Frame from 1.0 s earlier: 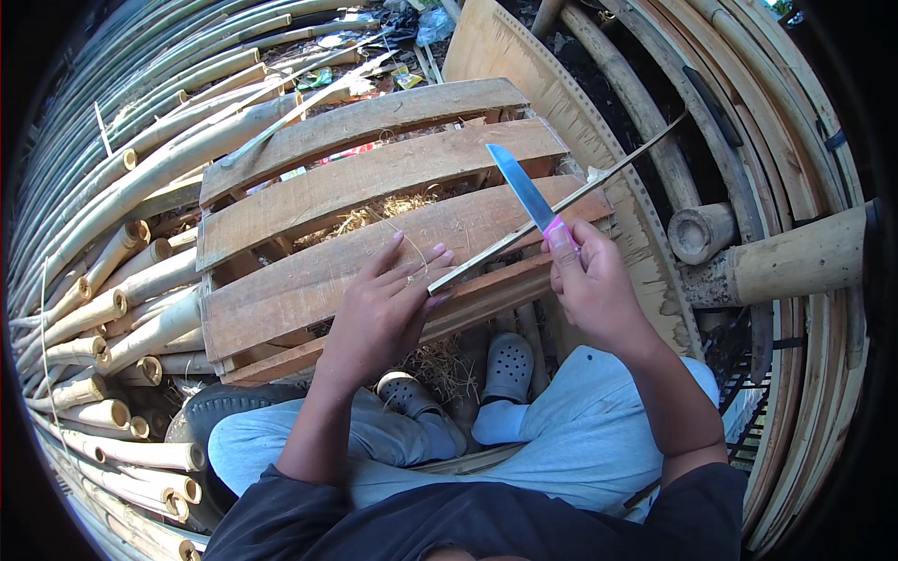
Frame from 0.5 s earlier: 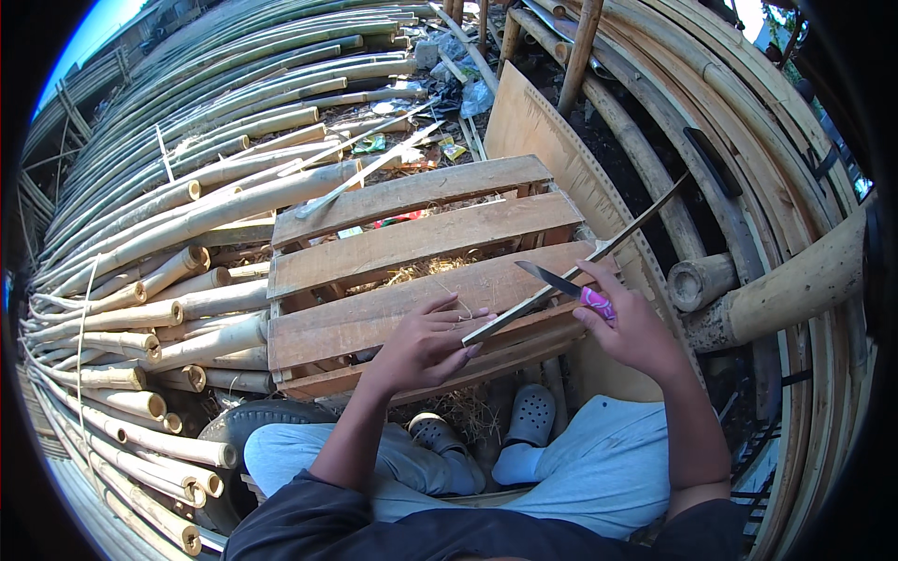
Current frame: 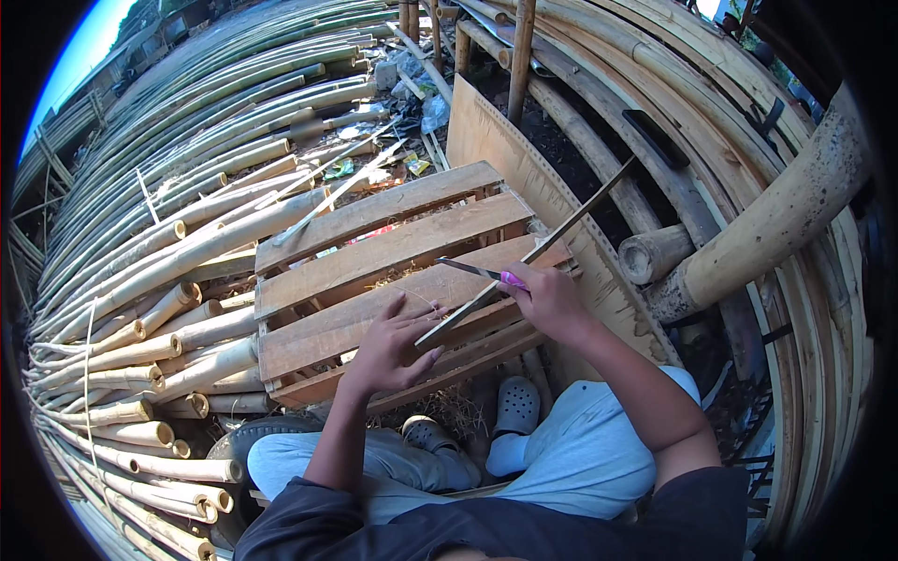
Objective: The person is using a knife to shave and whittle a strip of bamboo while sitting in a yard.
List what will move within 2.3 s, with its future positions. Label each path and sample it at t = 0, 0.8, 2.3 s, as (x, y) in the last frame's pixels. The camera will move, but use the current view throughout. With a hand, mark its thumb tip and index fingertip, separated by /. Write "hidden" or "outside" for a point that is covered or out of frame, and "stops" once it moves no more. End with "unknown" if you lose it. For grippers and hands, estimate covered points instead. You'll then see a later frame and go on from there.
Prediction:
knife with pink handle: (488, 273) (521, 242) (529, 236)
thin bamboo strip: (530, 257) (513, 262) (512, 261)
left hand: (436, 349)/(446, 321) (397, 350)/(412, 325) (410, 337)/(417, 321)
right hand: (503, 286)/(512, 281) (535, 245)/(542, 270) (539, 248)/(543, 271)

